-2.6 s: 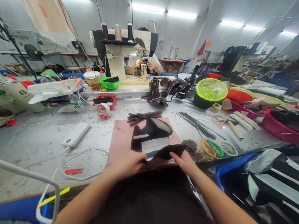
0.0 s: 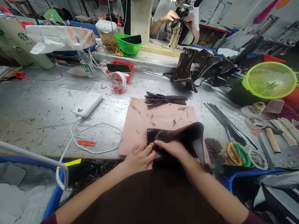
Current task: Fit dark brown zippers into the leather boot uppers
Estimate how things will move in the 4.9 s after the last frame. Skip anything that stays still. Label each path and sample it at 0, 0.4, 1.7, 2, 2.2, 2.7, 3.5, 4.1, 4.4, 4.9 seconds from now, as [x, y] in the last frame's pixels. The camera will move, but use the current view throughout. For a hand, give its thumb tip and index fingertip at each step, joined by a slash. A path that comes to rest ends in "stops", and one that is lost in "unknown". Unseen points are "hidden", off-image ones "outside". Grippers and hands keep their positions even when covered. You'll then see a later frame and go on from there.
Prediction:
dark brown leather boot upper: [177, 142] [177, 143] [174, 138] [176, 137] [176, 135] [173, 135] [171, 132] stops
left hand: [151, 159]/[153, 154] [161, 160]/[157, 145] [171, 173]/[167, 149] [178, 171]/[175, 146] [180, 172]/[175, 146] [185, 171]/[181, 145] [194, 169]/[185, 145] [191, 170]/[184, 146] [194, 167]/[187, 143] [189, 165]/[183, 143]
right hand: [157, 141]/[158, 143] [166, 139]/[164, 138] [175, 136]/[175, 141] [178, 141]/[179, 135] [191, 135]/[188, 132] [188, 133]/[186, 129] [190, 131]/[186, 123] [189, 130]/[184, 123] [189, 130]/[189, 125] [202, 107]/[202, 106]

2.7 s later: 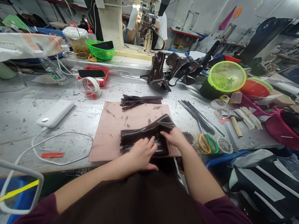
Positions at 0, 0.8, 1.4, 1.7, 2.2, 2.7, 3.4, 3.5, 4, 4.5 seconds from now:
white marking pen: hidden hidden hidden hidden hidden [185, 103] [152, 142] stops
left hand: [158, 169]/[155, 145] [166, 166]/[159, 144] [164, 168]/[159, 145] [166, 164]/[161, 142] [162, 163]/[157, 142] [140, 156]/[146, 151] [138, 161]/[143, 154] stops
right hand: [161, 132]/[160, 129] [164, 130]/[160, 123] [164, 130]/[159, 123] [164, 129]/[164, 124] [175, 106]/[176, 105] [186, 107]/[183, 107] [145, 140]/[145, 145] [144, 141]/[145, 146] stops

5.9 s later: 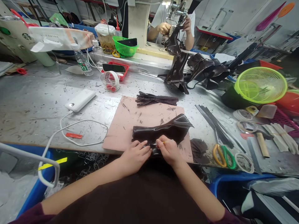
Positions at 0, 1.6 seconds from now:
white marking pen: [160, 143] [183, 124]
left hand: [147, 156]/[151, 151] [140, 137]/[138, 137]
right hand: [158, 140]/[158, 146] [194, 124]/[193, 127]

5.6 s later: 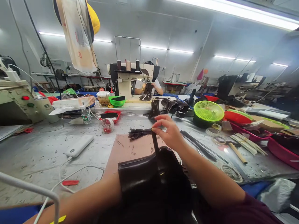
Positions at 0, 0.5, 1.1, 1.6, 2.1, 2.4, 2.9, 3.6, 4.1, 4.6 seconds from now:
dark brown leather boot upper: [152, 177] [149, 167] [155, 110] stops
dark brown zipper: hidden hidden hidden hidden hidden hidden hidden [152, 134] [162, 121] [155, 170]
right hand: [153, 130]/[153, 130] [167, 150]/[163, 142] [157, 111]/[155, 110] [145, 132]/[143, 132] [146, 132]/[145, 131] [148, 133]/[148, 133] [147, 131]/[150, 131] [149, 129]/[151, 128] [162, 106]/[164, 107] [148, 158]/[141, 153]

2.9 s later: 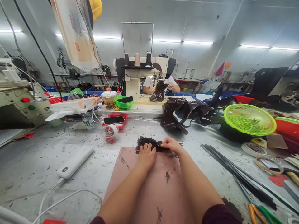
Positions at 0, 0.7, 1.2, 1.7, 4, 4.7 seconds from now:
dark brown zipper: hidden [164, 144] [178, 130] [174, 216] [169, 191] [169, 191]
bundle of dark brown zippers: [155, 146] [156, 145] [157, 142] [152, 144] [155, 138] [155, 138]
left hand: [155, 153]/[155, 149] [156, 153]/[157, 150] [157, 154]/[157, 152] [145, 152]/[142, 145] unknown
right hand: [161, 145]/[165, 145] [162, 141]/[166, 141] [183, 113]/[187, 114] [167, 210]/[154, 193] outside unknown

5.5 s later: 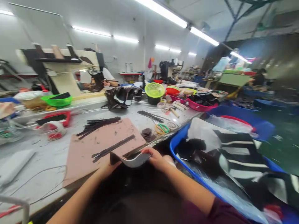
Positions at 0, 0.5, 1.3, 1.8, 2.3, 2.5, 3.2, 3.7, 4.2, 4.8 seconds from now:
dark brown leather boot upper: [133, 167] [125, 181] [118, 176] [115, 165] [116, 165] [116, 165] [116, 163] [117, 163] [120, 161] [121, 157]
dark brown zipper: [114, 148] [114, 148] [114, 148] [120, 153] stops
left hand: [122, 163]/[123, 163] [110, 198]/[118, 196] [102, 181]/[108, 178] [95, 172]/[101, 169] [95, 171]/[99, 170] [96, 171]/[100, 171] [107, 175]/[104, 161] [111, 173]/[107, 159] [116, 173]/[111, 159] [121, 174]/[119, 156]
right hand: [143, 155]/[142, 153] [138, 169]/[135, 174] [113, 169]/[118, 171] [109, 158]/[114, 159] [109, 160]/[115, 160] [109, 160]/[116, 160] [110, 156]/[116, 158] [112, 155]/[118, 155] [117, 150]/[120, 152] [123, 143]/[126, 143]

